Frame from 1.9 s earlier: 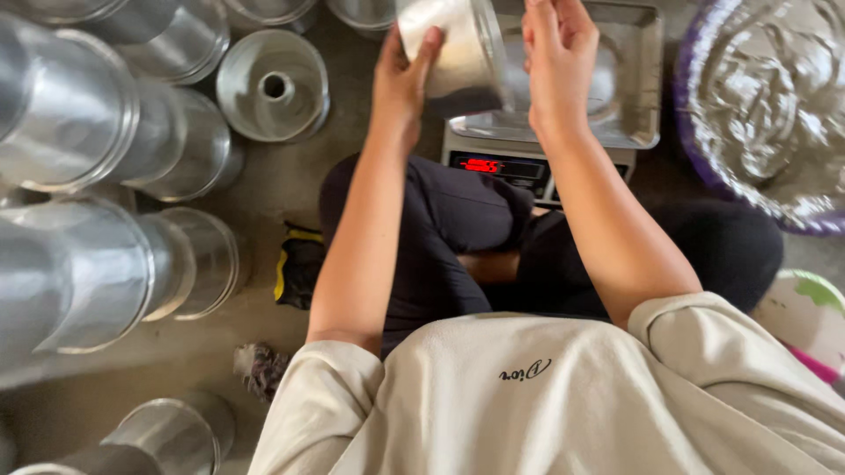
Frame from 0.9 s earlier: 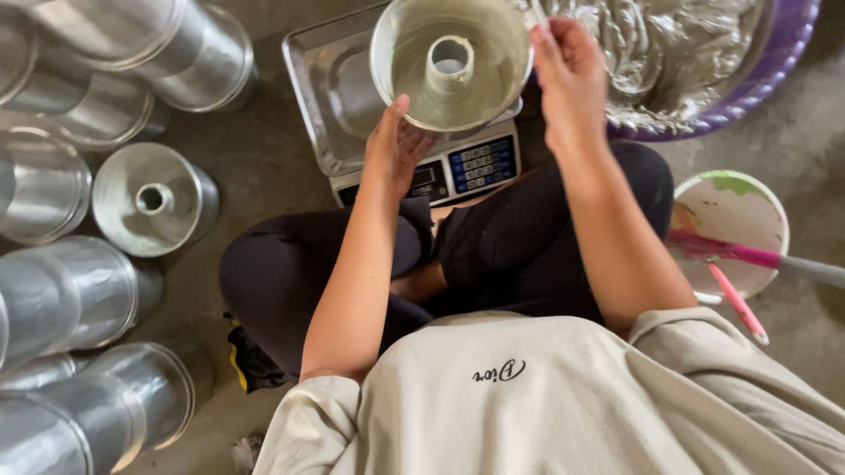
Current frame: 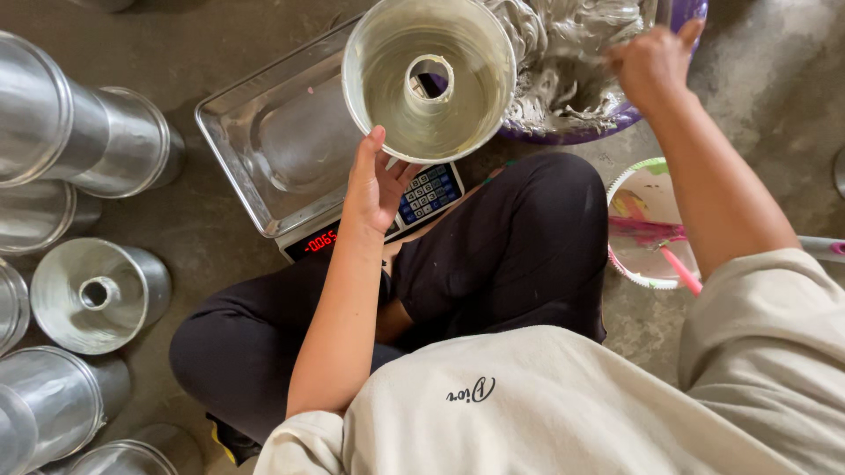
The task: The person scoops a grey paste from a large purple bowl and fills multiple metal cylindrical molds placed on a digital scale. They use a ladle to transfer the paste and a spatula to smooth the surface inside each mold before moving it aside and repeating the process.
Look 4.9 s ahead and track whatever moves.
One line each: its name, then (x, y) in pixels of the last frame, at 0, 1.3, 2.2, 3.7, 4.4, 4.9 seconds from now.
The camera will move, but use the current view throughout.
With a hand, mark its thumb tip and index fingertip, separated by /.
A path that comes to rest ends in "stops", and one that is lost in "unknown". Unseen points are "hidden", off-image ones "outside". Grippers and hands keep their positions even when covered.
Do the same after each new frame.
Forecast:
metal tube cake mold: (428, 77) (493, 98) (455, 84) (491, 92) (438, 83) (420, 75)
white plastic spatula spoon: (581, 69) hidden (601, 58) (529, 17) (588, 88) (563, 32)
left hand: (375, 133)/(389, 125) (434, 129)/(431, 121) (402, 137)/(420, 131) (431, 134)/(438, 132) (403, 146)/(400, 133) (392, 143)/(392, 137)

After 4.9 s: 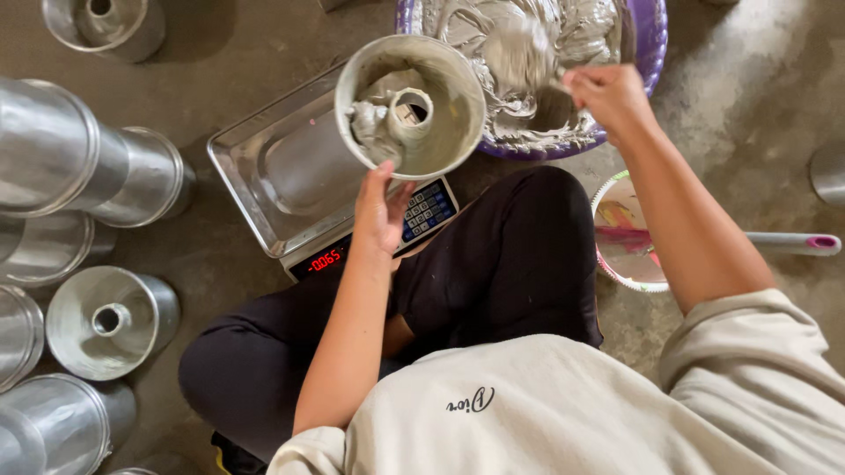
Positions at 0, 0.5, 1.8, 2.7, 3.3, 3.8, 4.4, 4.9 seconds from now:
metal tube cake mold: (409, 107) (386, 120) (314, 148) stops
white plastic spatula spoon: (535, 66) (397, 64) (348, 103) (504, 65) (634, 94) (591, 101) (582, 104) (319, 172)
left hand: (386, 168)/(386, 164) (391, 182)/(373, 175) (238, 240)/(231, 231) (409, 184)/(407, 172) (466, 173)/(466, 160) (473, 166)/(473, 152) (435, 171)/(434, 157) (297, 205)/(279, 199)
right hand: (564, 82)/(563, 80) (444, 55)/(435, 48) (364, 113)/(358, 104) (514, 76)/(512, 63) (656, 119)/(649, 98) (630, 137)/(611, 121) (623, 128)/(606, 113) (335, 145)/(333, 144)

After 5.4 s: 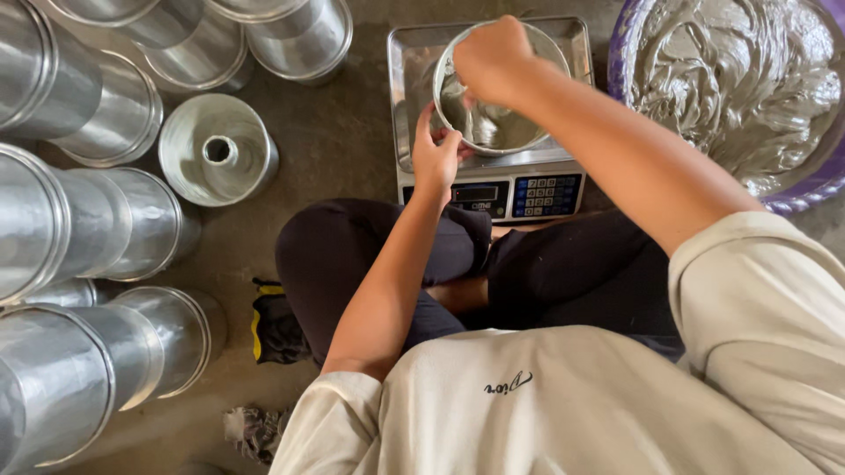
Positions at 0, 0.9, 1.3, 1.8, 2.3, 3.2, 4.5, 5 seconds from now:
metal tube cake mold: (502, 98) (490, 90) (477, 108) (477, 90) (468, 92) (469, 89) hidden hidden
white plastic spatula spoon: (475, 116) (487, 26) (432, 100) (458, 47) (478, 50) (482, 56) hidden hidden
left hand: (458, 133)/(436, 104) (458, 142)/(445, 136) (416, 89)/(417, 82) (424, 120)/(414, 117) (430, 144)/(426, 147) (419, 110)/(408, 108) unknown
right hand: (480, 93)/(482, 74) (483, 16)/(490, 9) (445, 92)/(450, 77) (487, 45)/(481, 26) (499, 33)/(516, 30) (518, 47)/(519, 47) unknown

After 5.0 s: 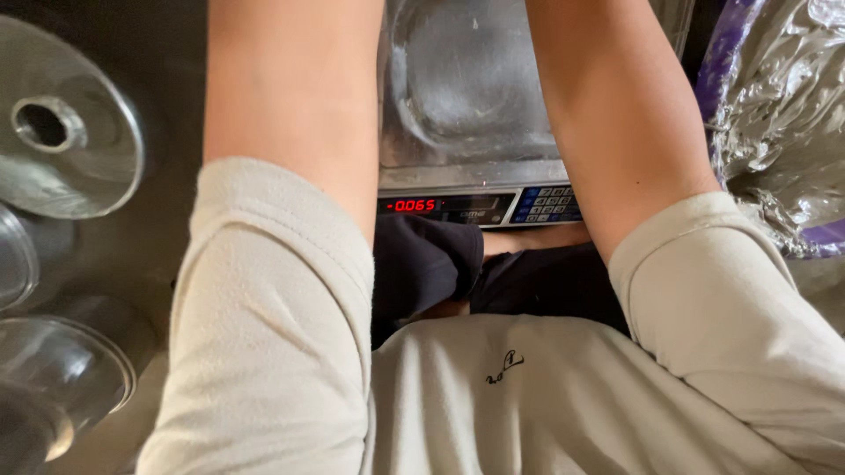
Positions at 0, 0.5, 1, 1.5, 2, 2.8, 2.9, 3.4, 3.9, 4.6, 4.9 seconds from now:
metal tube cake mold: (50, 124) (50, 124) (50, 124) (102, 55) (345, 63) (791, 153) (794, 160) (778, 156) (760, 138) outside outside
white plastic spatula spoon: hidden hidden (221, 72) (11, 51) (612, 95) outside outside (812, 178) outside outside outside

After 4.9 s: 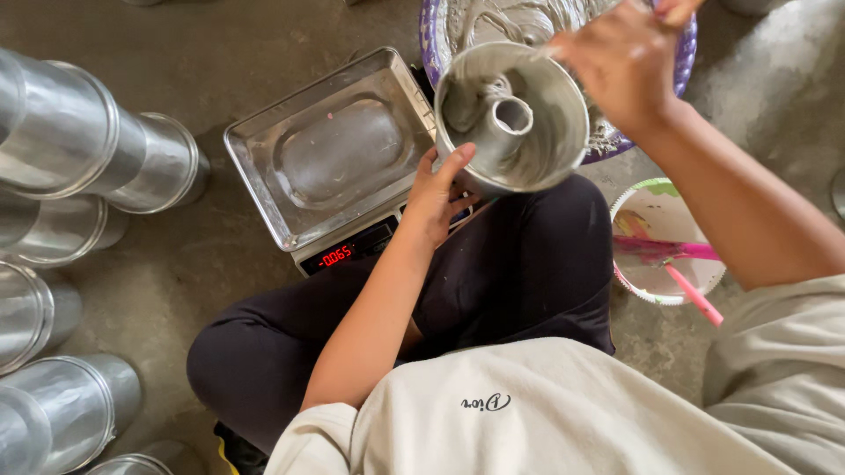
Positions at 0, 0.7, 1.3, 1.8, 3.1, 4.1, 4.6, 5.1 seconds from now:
metal tube cake mold: (511, 117) (474, 106) (472, 105) (509, 102) (430, 104) (387, 110) (325, 138) (325, 138)
white plastic spatula spoon: (522, 61) (589, 112) (576, 21) (526, 54) (544, 104) (405, 68) (363, 69) (350, 103)
left hand: (466, 152)/(444, 147) (419, 151)/(431, 147) (436, 150)/(427, 149) (468, 150)/(445, 140) (388, 155)/(393, 151) (374, 170)/(376, 168) (309, 203)/(305, 198) (258, 220)/(250, 209)
right hand: (572, 49)/(566, 48) (623, 110)/(615, 114) (616, 45)/(612, 30) (585, 48)/(583, 48) (578, 110)/(577, 112) (453, 61)/(448, 57) (382, 82)/(369, 83) (359, 102)/(350, 100)

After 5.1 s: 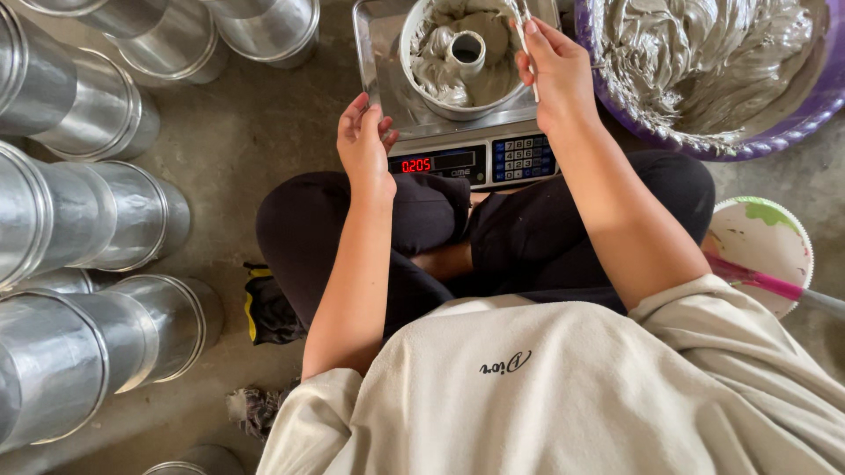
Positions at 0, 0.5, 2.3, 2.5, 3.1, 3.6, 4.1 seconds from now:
metal tube cake mold: (465, 53) (465, 53) (465, 63) (465, 80) (454, 66) (442, 53) (442, 54)
white plastic spatula spoon: (518, 24) (493, 12) (438, 17) (411, 76) (396, 40) (411, 19) (419, 28)
left hand: (374, 108)/(367, 96) (390, 114)/(384, 103) (411, 108)/(405, 103) (402, 72)/(403, 69) (385, 59)/(379, 47) (385, 63)/(365, 46) (388, 65)/(366, 41)
right hand: (529, 26)/(516, 22) (522, 27)/(516, 18) outside (417, 67)/(420, 52) (422, 39)/(429, 16) (439, 2)/outside (452, 16)/(455, 8)

